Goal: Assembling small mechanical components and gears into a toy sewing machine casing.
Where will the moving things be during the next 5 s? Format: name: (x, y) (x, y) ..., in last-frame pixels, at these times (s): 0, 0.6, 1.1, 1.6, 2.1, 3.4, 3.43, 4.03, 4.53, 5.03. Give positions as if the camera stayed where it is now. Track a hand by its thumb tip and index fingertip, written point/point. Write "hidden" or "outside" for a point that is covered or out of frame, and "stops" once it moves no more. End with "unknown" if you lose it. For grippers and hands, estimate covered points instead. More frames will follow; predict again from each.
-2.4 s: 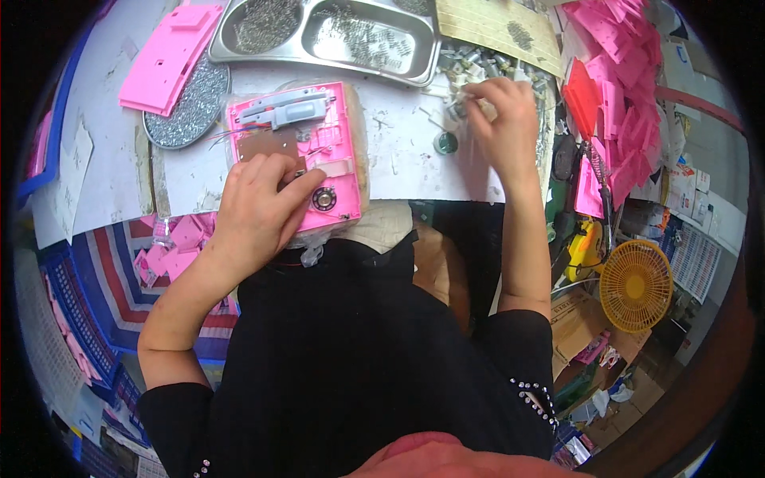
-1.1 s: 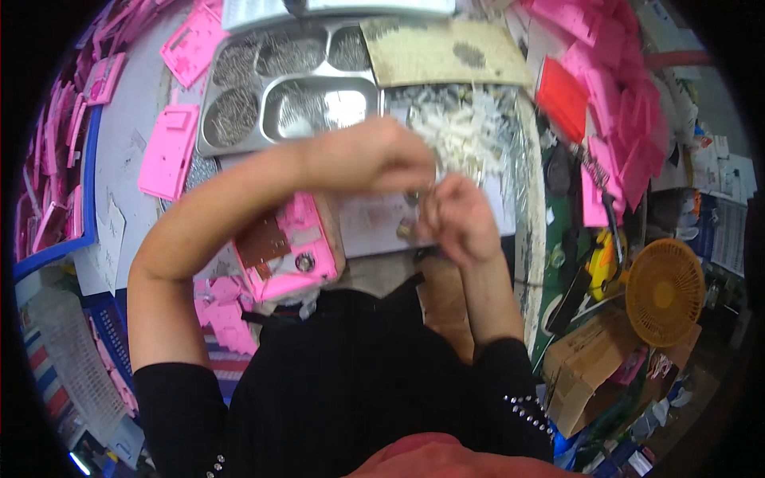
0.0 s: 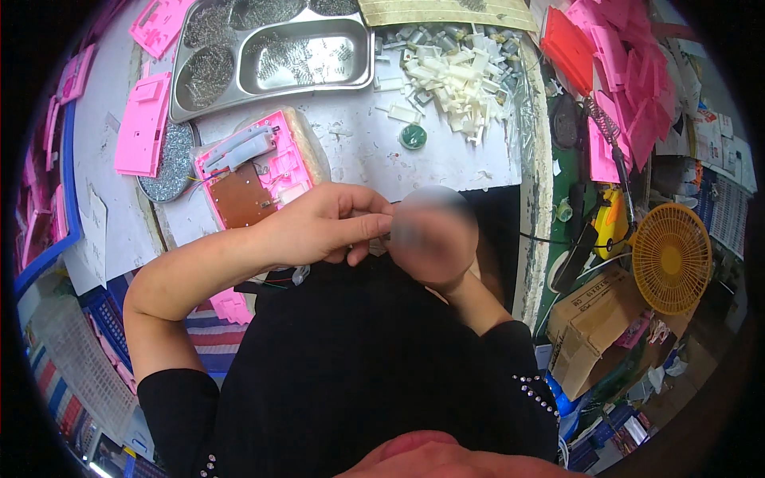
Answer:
small grey and white plastic component: hidden (406, 213) (423, 191) (359, 262) (392, 247) (454, 163) (453, 163) (453, 163) (453, 161) (431, 133)
pink toy sewing machine casing with circuit board: (255, 174) (255, 174) (255, 174) (261, 191) (281, 172) stops
left hand: (390, 224)/(394, 231) (389, 220)/(390, 193) (336, 116)/(333, 96) (219, 207)/(203, 190) (222, 163)/(206, 145) outside outside outside outside (327, 106)/(328, 100)
right hand: (384, 241)/(398, 207) (421, 213)/(421, 186) (431, 188)/(424, 138) (361, 261)/(337, 224) (393, 244)/(376, 227) (457, 179)/(455, 154) (457, 179)/(455, 154) (457, 180)/(454, 156) (455, 175)/(455, 149) (433, 150)/(432, 124)

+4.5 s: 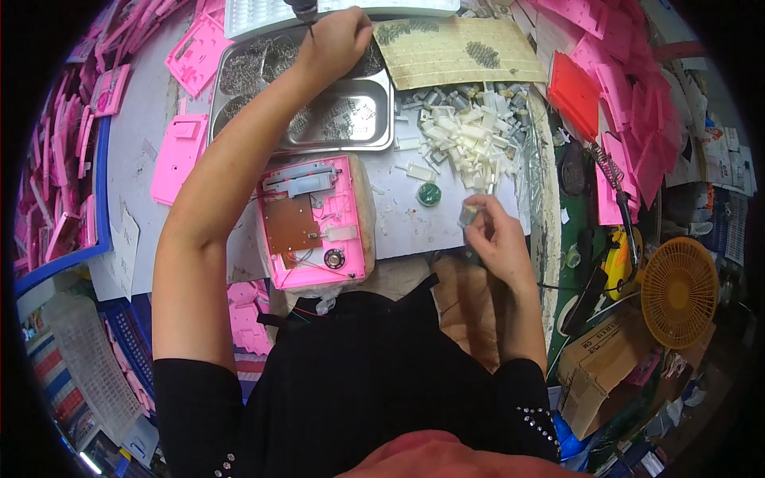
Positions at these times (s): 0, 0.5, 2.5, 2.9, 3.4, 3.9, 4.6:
small grey and white plastic component: (467, 215) (447, 190) (344, 268) (346, 260) (411, 217) (396, 201) (348, 200)
left hand: (369, 28)/(364, 24) (352, 168)/(353, 163) (333, 271)/(323, 264) (322, 266)/(319, 257) (348, 214)/(340, 206) (342, 215)/(337, 206) (325, 256)/(318, 248)
right hand: (469, 228)/(469, 204) (448, 206)/(448, 181) (350, 279)/(346, 266) (358, 270)/(356, 257) (412, 234)/(414, 206) (394, 215)/(395, 189) (357, 211)/(352, 192)

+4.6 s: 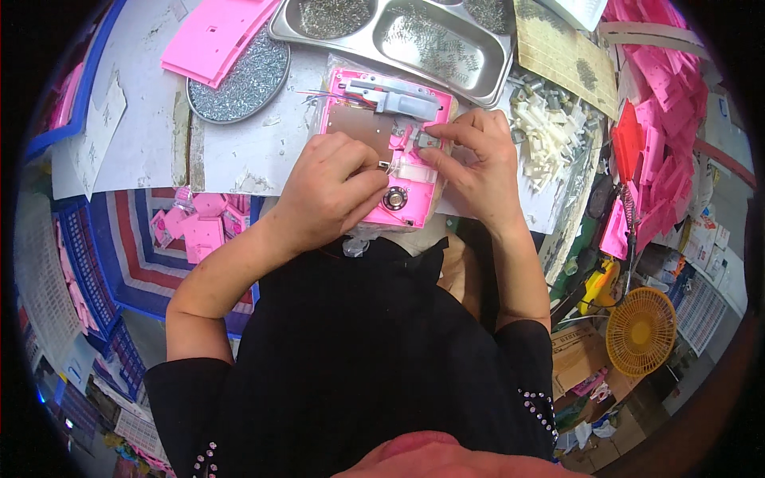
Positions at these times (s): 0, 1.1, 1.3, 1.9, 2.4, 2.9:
left hand: (378, 191)/(380, 181) (321, 129)/(319, 118) (320, 122)/(320, 108) (330, 121)/(327, 113) (317, 146)/(317, 118) (347, 117)/(348, 106)
right hand: (429, 155)/(434, 134) (428, 136)/(439, 130) (436, 131)/(443, 131) (380, 115)/(369, 97) (395, 154)/(394, 146) (397, 159)/(388, 143)

